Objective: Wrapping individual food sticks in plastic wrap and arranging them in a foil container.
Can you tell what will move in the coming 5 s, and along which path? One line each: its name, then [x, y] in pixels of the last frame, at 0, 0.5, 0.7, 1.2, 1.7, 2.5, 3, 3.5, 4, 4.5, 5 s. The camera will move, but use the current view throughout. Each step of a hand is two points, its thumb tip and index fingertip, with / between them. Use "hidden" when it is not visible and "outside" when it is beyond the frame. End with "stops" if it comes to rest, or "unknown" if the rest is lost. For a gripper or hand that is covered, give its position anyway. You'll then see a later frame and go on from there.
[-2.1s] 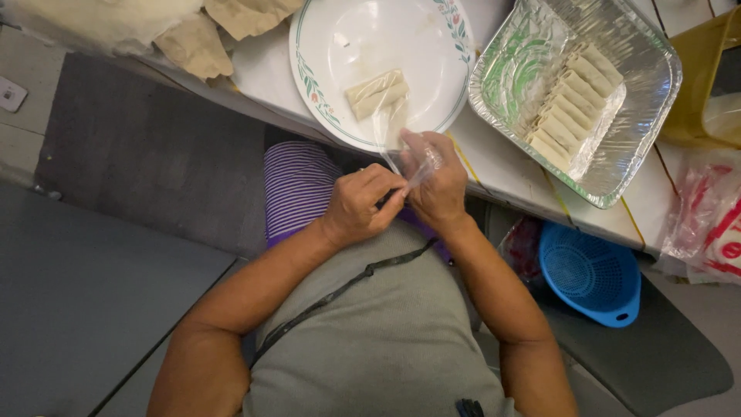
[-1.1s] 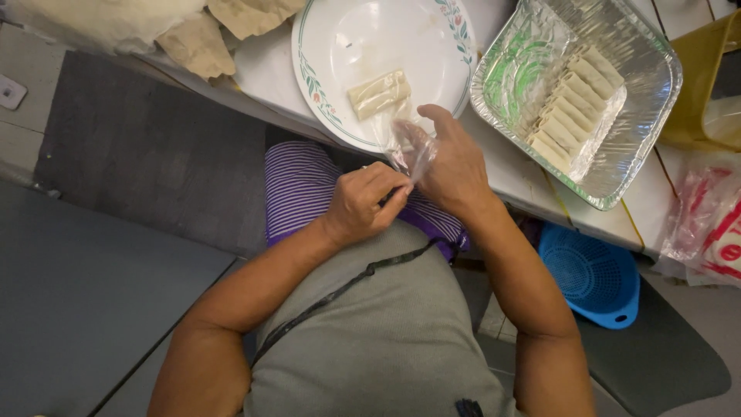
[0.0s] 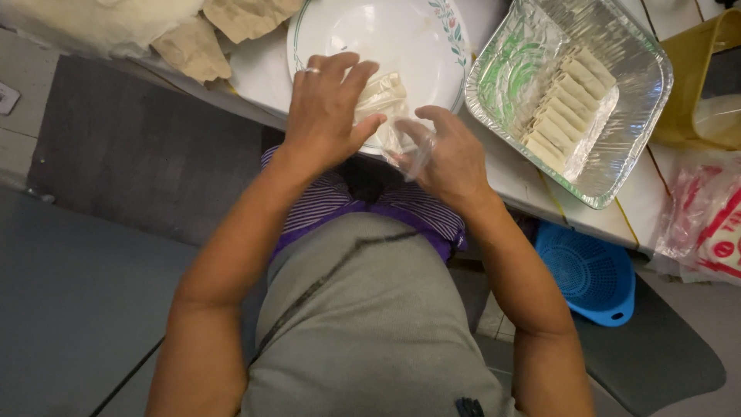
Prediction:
clear plastic bag of spring rolls: [386, 110] [389, 106] [390, 108] [401, 108] [412, 122] [395, 120] [382, 124] [385, 129] [383, 136] [386, 142] [389, 149]
left hand: [379, 118]/[372, 67] [381, 107]/[378, 62] [382, 113]/[378, 68] [387, 90]/[375, 61] [400, 85]/[412, 95] [392, 99]/[386, 85] [379, 102]/[379, 87] [382, 105]/[377, 88] [382, 115]/[375, 92] [382, 121]/[373, 97] [385, 136]/[377, 115]
right hand: [394, 151]/[403, 123] [386, 150]/[403, 116] [397, 155]/[414, 134] [423, 110]/[424, 99] [431, 128]/[442, 113] [417, 138]/[424, 125] [400, 138]/[412, 143] [389, 158]/[398, 149] [397, 155]/[403, 156] [388, 185]/[395, 170] [382, 194]/[402, 187]

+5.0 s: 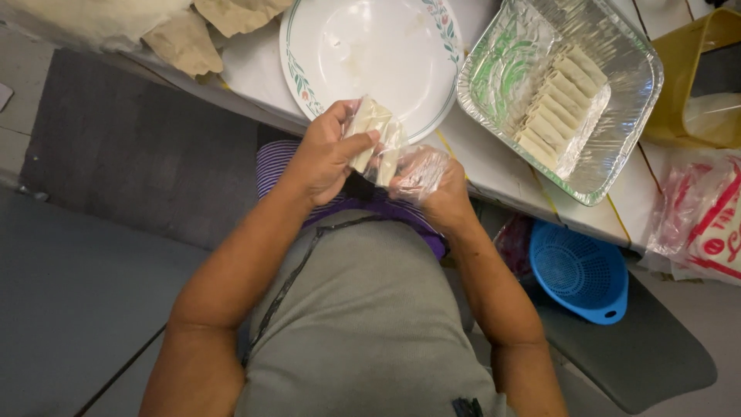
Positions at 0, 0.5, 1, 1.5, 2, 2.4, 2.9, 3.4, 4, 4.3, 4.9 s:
clear plastic bag of spring rolls: [383, 144] [393, 158] [389, 161] [394, 169] [394, 175] [394, 174] [397, 178] [395, 176] [384, 166] [378, 155] [376, 155]
left hand: [379, 131]/[371, 110] [383, 157]/[377, 122] [376, 156]/[371, 127] [384, 168]/[381, 139] [385, 171]/[382, 137] [385, 173]/[381, 136] [388, 177]/[386, 143] [386, 175]/[384, 140] [379, 173]/[369, 135] [373, 162]/[359, 130] [368, 168]/[359, 133]
right hand: [376, 189]/[396, 182] [413, 177]/[428, 162] [404, 198]/[418, 181] [412, 206]/[423, 201] [416, 222]/[410, 204] [416, 223]/[409, 207] [410, 228]/[391, 211] [407, 228]/[398, 207] [435, 201]/[407, 201] [432, 230]/[424, 181] [426, 175]/[422, 175]

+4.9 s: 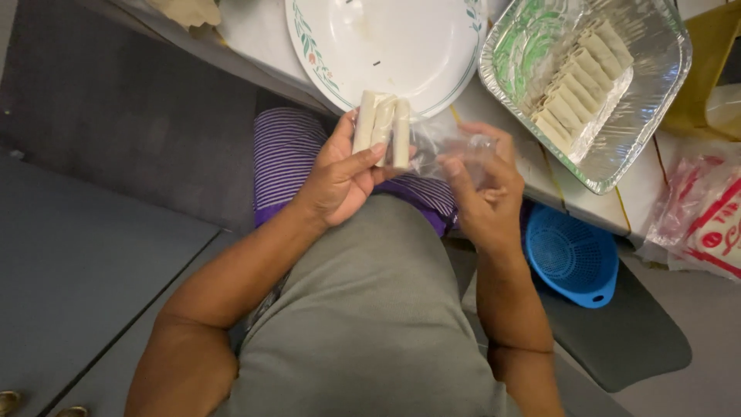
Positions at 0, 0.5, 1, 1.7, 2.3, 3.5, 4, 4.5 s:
left hand: [383, 147]/[374, 107] [384, 153]/[378, 106] [384, 150]/[372, 105] [378, 142]/[365, 106] [376, 142]/[362, 107] [378, 142]/[373, 113] [380, 146]/[375, 119] [380, 145]/[386, 121]
right hand: [449, 158]/[444, 158] [446, 159]/[449, 160] [444, 160]/[450, 167] [454, 152]/[465, 156] [449, 162]/[433, 148] [402, 176]/[403, 172] [399, 185]/[403, 172] [402, 181]/[401, 165]

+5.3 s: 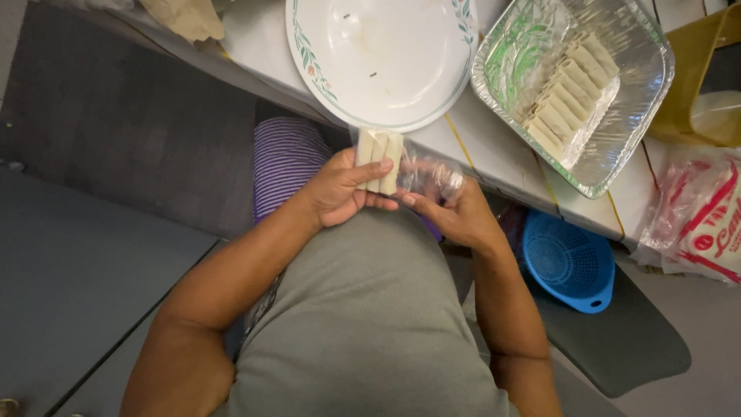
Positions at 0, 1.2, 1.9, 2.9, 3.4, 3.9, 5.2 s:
clear plastic bag of spring rolls: [388, 163] [387, 154] [390, 140] [394, 78] [388, 76] stops
pale spring roll: hidden hidden hidden [617, 58] hidden hidden [620, 43]
left hand: [390, 164]/[400, 157] [397, 167]/[386, 145] [402, 161]/[386, 131] [408, 107]/[394, 69] [403, 103]/[389, 63] stops
right hand: [405, 198]/[406, 170] [426, 195]/[443, 142] [442, 187]/[473, 133] [661, 79]/[669, 72] unknown

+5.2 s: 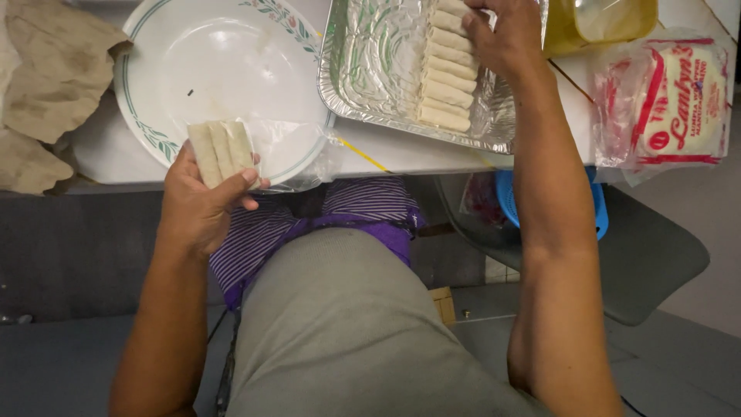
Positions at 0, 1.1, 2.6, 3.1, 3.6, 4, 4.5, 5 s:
clear plastic bag of spring rolls: [232, 151] [221, 156] [194, 209] [219, 112] [217, 100] [196, 112] stops
pale spring roll: [461, 2] [446, 120] [291, 211] [272, 174] [258, 168] [263, 179] [271, 173] [264, 169]
left hand: [254, 172]/[233, 138] [247, 178]/[220, 146] [211, 214]/[199, 194] [241, 136]/[217, 116] [212, 100]/[180, 62] [247, 180]/[229, 164] [257, 184]/[240, 177] [243, 181]/[240, 183]
right hand: [468, 14]/[468, 6] [458, 124]/[461, 95] [314, 204]/[302, 191] [293, 172]/[288, 158] [275, 166]/[282, 157] [284, 173]/[288, 170] [290, 168]/[298, 166] [284, 163]/[292, 162]

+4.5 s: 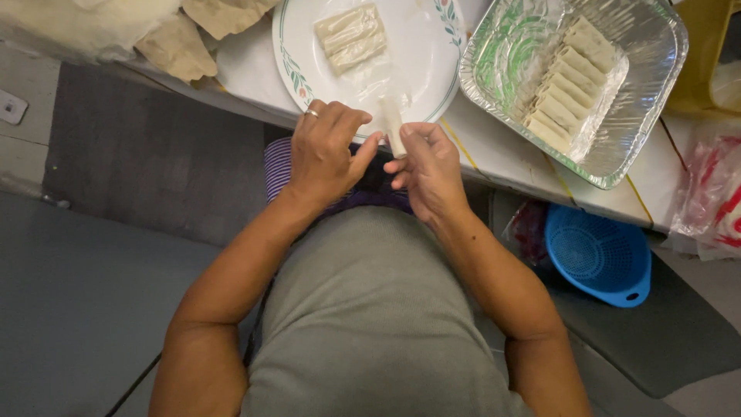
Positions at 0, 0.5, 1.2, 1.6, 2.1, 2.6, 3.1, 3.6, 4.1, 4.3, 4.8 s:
pale spring roll: [394, 127] [391, 122] [385, 118] [373, 111] [371, 107] [371, 101] [373, 95] [371, 92] [372, 88] [372, 87] [378, 88]
left hand: [378, 133]/[368, 122] [369, 126]/[366, 127] [372, 131]/[368, 134] [368, 130]/[364, 133] [370, 133]/[365, 137] [368, 134]/[364, 137] [370, 137]/[366, 140] [372, 137]/[367, 141] [372, 136]/[368, 139] [369, 133]/[359, 129] [361, 126]/[362, 131]
right hand: [407, 130]/[408, 132] [403, 124]/[406, 126] [396, 120]/[401, 122] [390, 129]/[395, 121] [376, 136]/[389, 121] [375, 131]/[386, 121] [377, 131]/[388, 127] [375, 130]/[388, 110] [368, 121]/[393, 112] [369, 119]/[389, 101] [384, 117]/[386, 80]

